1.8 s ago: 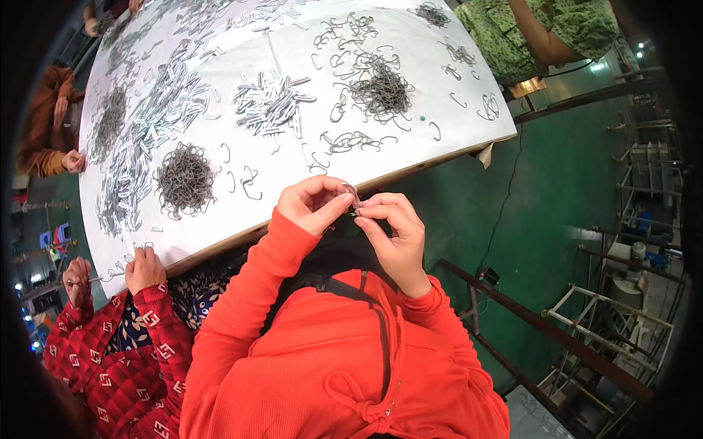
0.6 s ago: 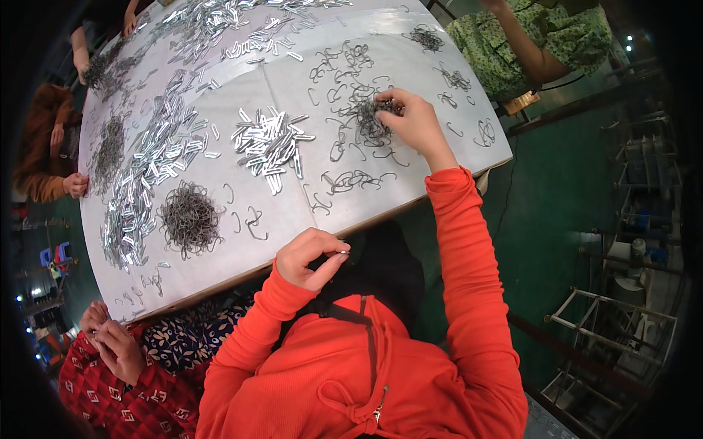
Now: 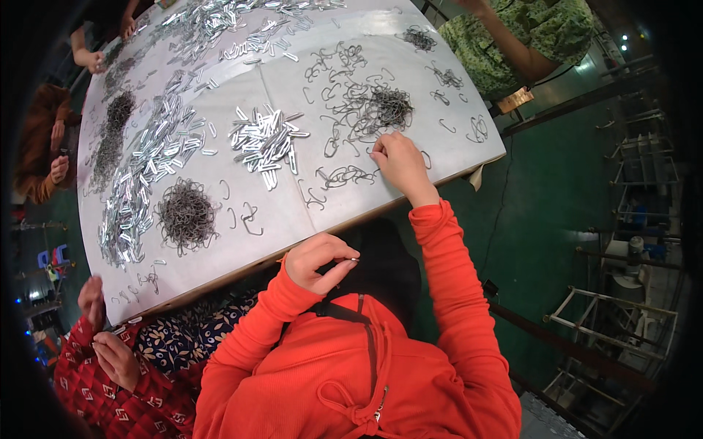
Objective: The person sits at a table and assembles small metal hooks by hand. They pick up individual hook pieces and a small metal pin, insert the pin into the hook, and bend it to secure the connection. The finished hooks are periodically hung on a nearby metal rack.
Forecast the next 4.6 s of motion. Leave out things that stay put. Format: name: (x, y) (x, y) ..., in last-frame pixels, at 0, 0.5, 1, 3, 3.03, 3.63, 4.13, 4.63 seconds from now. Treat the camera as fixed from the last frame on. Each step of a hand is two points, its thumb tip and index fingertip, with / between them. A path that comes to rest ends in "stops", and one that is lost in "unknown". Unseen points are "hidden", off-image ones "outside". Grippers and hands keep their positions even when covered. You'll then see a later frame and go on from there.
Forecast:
small stack of assembled metal hooks and clips: (353, 260) (352, 254) (350, 253) (343, 249) (343, 250) (355, 251) (352, 249) (343, 257)
C-shaped wire hook: (371, 153) (376, 174) (368, 250) hidden hidden hidden hidden hidden
C-shaped wire hook: hidden hidden (392, 165) (394, 155) (393, 154) (390, 196) (362, 255) hidden
left hand: (346, 262)/(353, 255) (346, 259)/(351, 253) (346, 259)/(349, 250) (339, 253)/(341, 249) (339, 253)/(341, 249) (350, 255)/(352, 250) (346, 255)/(346, 249) (297, 203)/(292, 197)
right hand: (375, 153)/(381, 151) (383, 173)/(381, 173) (377, 244)/(373, 241) (396, 159)/(404, 155) (396, 159)/(403, 155) (397, 196)/(395, 195) (371, 248)/(372, 243) (353, 269)/(362, 266)

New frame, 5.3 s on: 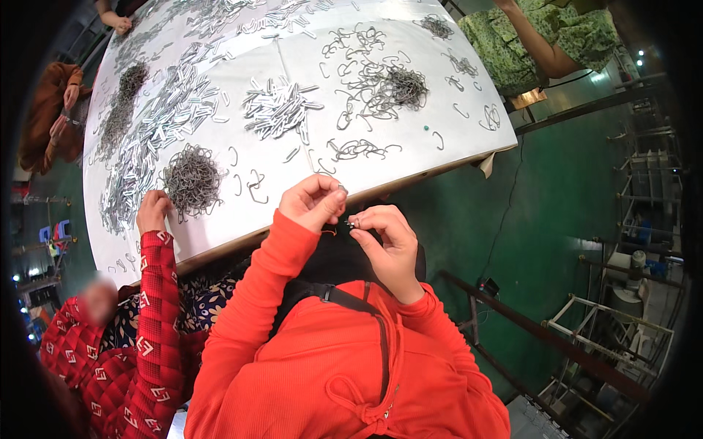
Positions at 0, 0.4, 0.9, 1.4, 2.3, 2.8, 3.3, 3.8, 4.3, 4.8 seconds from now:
small stack of assembled metal hooks and clips: (349, 224) (351, 216) (339, 218) (352, 232) (372, 244) (366, 230) (370, 231) (369, 230) (358, 229) (358, 225)
flat silver metal clip: (342, 190) (351, 202) hidden hidden hidden hidden hidden hidden hidden hidden
C-shaped wire hook: hidden hidden hidden hidden hidden (413, 160) (378, 229) (375, 228) hidden hidden
flat silver metal clip: (291, 155) (291, 155) (291, 155) (291, 155) (291, 155) (291, 155) (291, 155) (291, 155) (300, 154) (353, 203)
left hand: (339, 192)/(342, 190) (347, 209)/(349, 203) (334, 224)/(339, 216) (345, 235)/(351, 227) (355, 247)/(360, 242) (359, 236)/(363, 230) (361, 236)/(365, 226) (358, 238)/(361, 231) (303, 158)/(299, 151) (351, 207)/(352, 196)
right hand: (353, 233)/(361, 226) (354, 225)/(361, 219) (373, 142)/(374, 136) (353, 98)/(353, 95) (391, 95)/(393, 86) (417, 156)/(421, 146) (384, 232)/(385, 231) (379, 229)/(381, 225) (367, 235)/(373, 230) (357, 231)/(364, 226)

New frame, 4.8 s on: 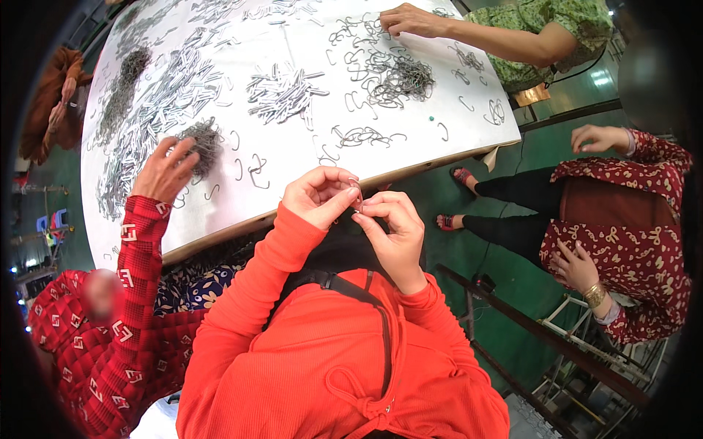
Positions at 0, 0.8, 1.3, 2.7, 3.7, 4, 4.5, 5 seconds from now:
small stack of assembled metal hooks and clips: (358, 210) (348, 199) (343, 215) (354, 199) (352, 212) (346, 208) (340, 208) (349, 214)
flat silver metal clip: (355, 187) (343, 195) hidden hidden hidden hidden hidden hidden
C-shaped wire hook: hidden hidden (353, 133) (366, 196) hidden hidden hidden hidden
flat silver metal clip: hidden hidden hidden hidden (307, 125) (346, 188) hidden hidden
left hand: (352, 192)/(353, 180) (342, 203)/(341, 193) (339, 219)/(340, 211) (346, 207)/(348, 188) (302, 138)/(307, 122) (341, 196)/(344, 181) (335, 211)/(338, 203) (342, 220)/(345, 211)
right hand: (357, 216)/(365, 211) (351, 212)/(359, 205) (360, 129)/(363, 125) (373, 199)/(370, 193) (360, 218)/(362, 214) (350, 215)/(355, 207) (370, 194)/(374, 189) (373, 112)/(379, 108)

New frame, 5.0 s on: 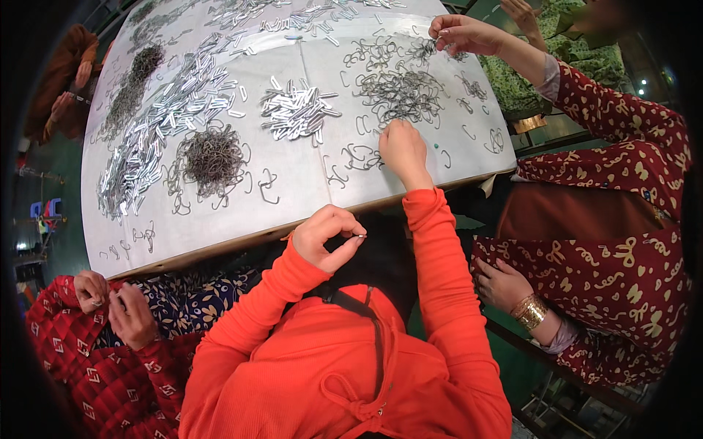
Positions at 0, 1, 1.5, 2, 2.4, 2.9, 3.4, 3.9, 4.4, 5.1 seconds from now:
small stack of assembled metal hooks and clips: (361, 236) (355, 234) (355, 235) (351, 244) (351, 253) (355, 257) (353, 250) (362, 262) (397, 229) (396, 246)
C-shaped wire hook: hidden hidden hidden hidden hidden hidden (398, 184) (413, 193) (423, 199) (416, 226)
left hand: (354, 241)/(358, 233) (347, 239)/(352, 231) (349, 240)/(352, 231) (346, 247)/(349, 240) (345, 254)/(349, 249) (349, 260)/(352, 255) (348, 255)/(351, 249) (351, 267)/(352, 261) (369, 268)/(368, 263) (365, 265)/(364, 263)
right hand: (385, 136)/(391, 133) (386, 129)/(384, 122) (377, 117)/(379, 114) (379, 125)/(378, 119) (366, 109)/(369, 107) (378, 119)/(380, 116) (399, 182)/(399, 175) (376, 257)/(374, 253) (332, 136)/(321, 133) (380, 220)/(375, 207)

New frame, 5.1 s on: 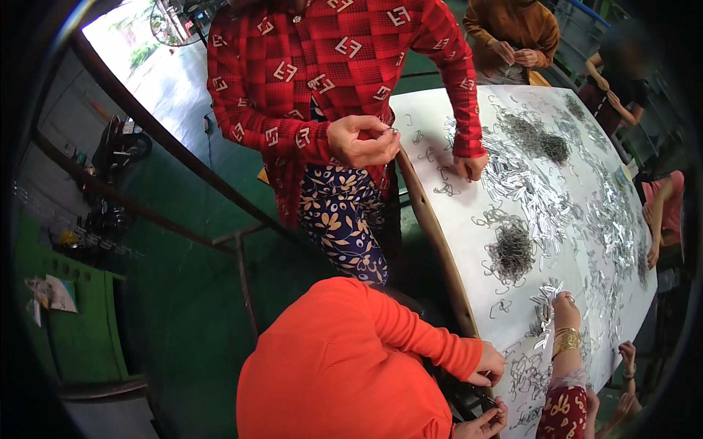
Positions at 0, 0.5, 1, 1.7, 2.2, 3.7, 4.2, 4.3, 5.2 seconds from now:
small stack of assembled metal hooks and clips: (490, 398) (490, 400) (490, 390) (486, 396) (479, 384) (488, 384) (480, 382) stops
left hand: (486, 386)/(486, 384) (490, 391)/(491, 391) (492, 387)/(494, 387) (482, 388)/(482, 387) (548, 310)/(559, 296) (493, 380)/(493, 379) (476, 379)/(482, 381) stops
right hand: (493, 379)/(500, 372) (536, 397)/(539, 390) (574, 399)/(569, 399) (479, 401)/(484, 399) (468, 398)/(473, 401) (480, 386)/(487, 389) (513, 386)/(514, 387) (514, 383)/(514, 384) (518, 376)/(521, 377)

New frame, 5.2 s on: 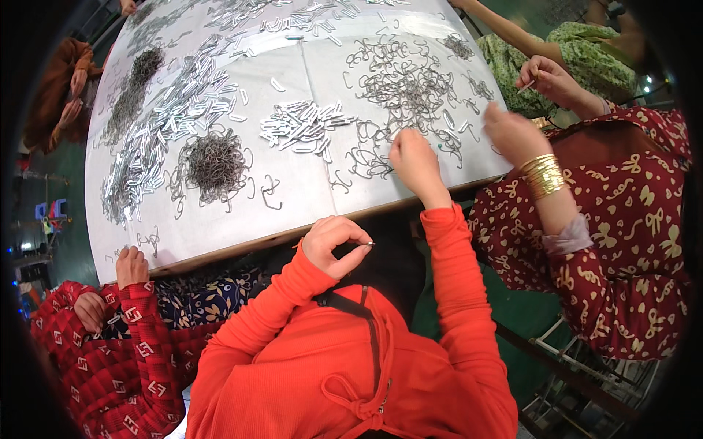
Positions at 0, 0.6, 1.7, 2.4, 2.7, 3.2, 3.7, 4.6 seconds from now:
small stack of assembled metal hooks and clips: (368, 245) (369, 238) (363, 238) (368, 235) (364, 236) (368, 231) (371, 215) (373, 212)
C-shaped wire hook: (394, 136) (376, 241) hidden hidden hidden hidden hidden hidden
flat silver metal clip: hidden hidden (344, 158) (368, 233) hidden hidden hidden hidden
C-shaped wire hook: hidden hidden hidden hidden hidden (387, 143) (387, 213) hidden
left hand: (364, 248)/(363, 244) (363, 241)/(360, 237) (336, 162)/(333, 160) (359, 237)/(362, 232) (355, 238)/(358, 233) (359, 236)/(362, 231) (362, 223)/(362, 218) (335, 157)/(331, 150)
right hand: (396, 145)/(400, 140) (383, 242)/(381, 234) (369, 247)/(374, 241) (371, 238)/(378, 233) (400, 165)/(404, 161) (389, 147)/(393, 144) (397, 204)/(390, 199) (403, 217)/(402, 212)

